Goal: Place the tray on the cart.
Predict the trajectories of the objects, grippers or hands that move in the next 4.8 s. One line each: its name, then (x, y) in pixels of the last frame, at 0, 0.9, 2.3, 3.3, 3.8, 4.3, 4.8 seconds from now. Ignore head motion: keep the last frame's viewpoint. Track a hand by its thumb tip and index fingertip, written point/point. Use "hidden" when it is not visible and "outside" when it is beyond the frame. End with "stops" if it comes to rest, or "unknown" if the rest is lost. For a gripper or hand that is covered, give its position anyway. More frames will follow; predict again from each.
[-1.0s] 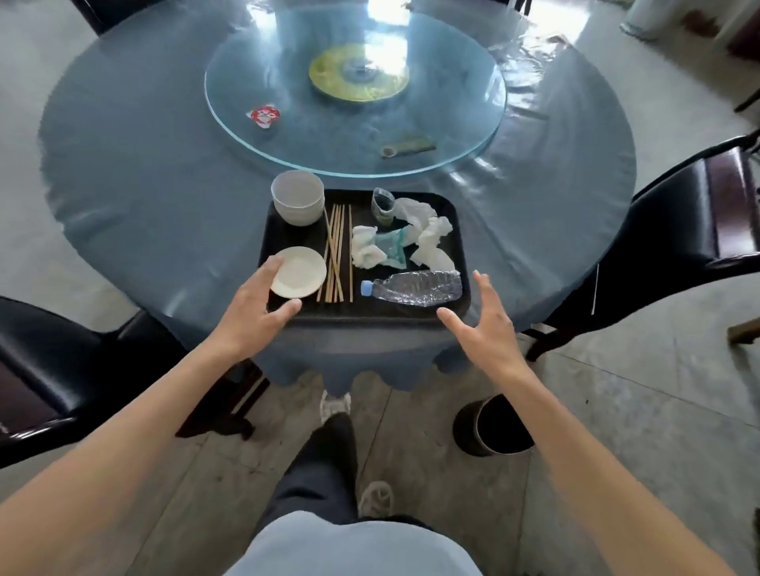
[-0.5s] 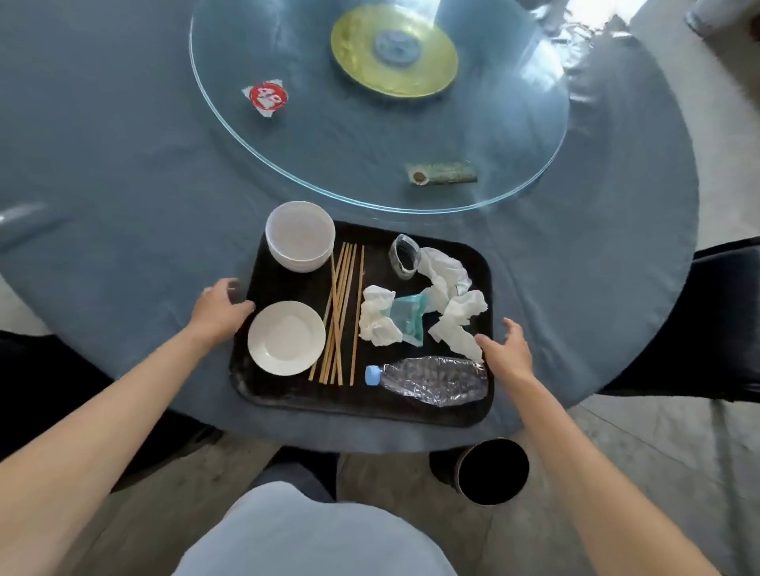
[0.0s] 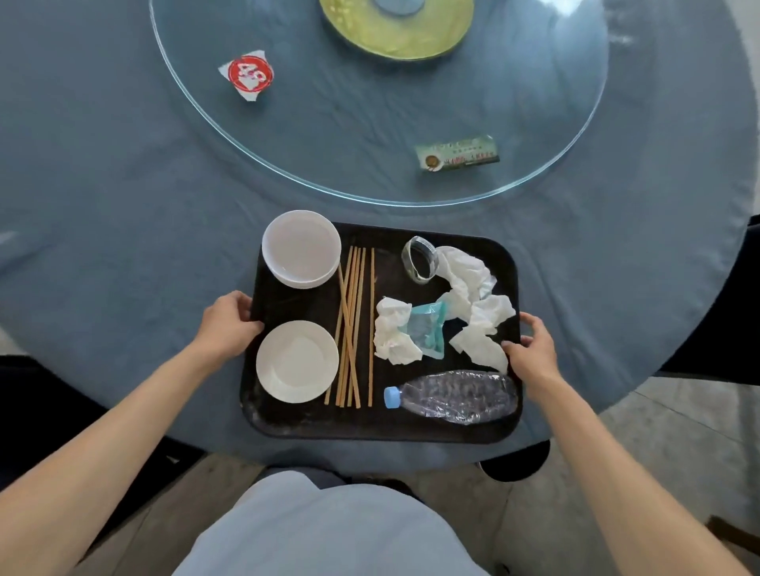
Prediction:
black tray loaded with dishes and trash: (382, 330) (456, 403) outside outside outside stops
left hand: (260, 325)/(255, 312) (324, 343)/(327, 328) outside outside outside outside outside
right hand: (506, 346)/(516, 317) (587, 459)/(608, 432) outside outside outside outside outside

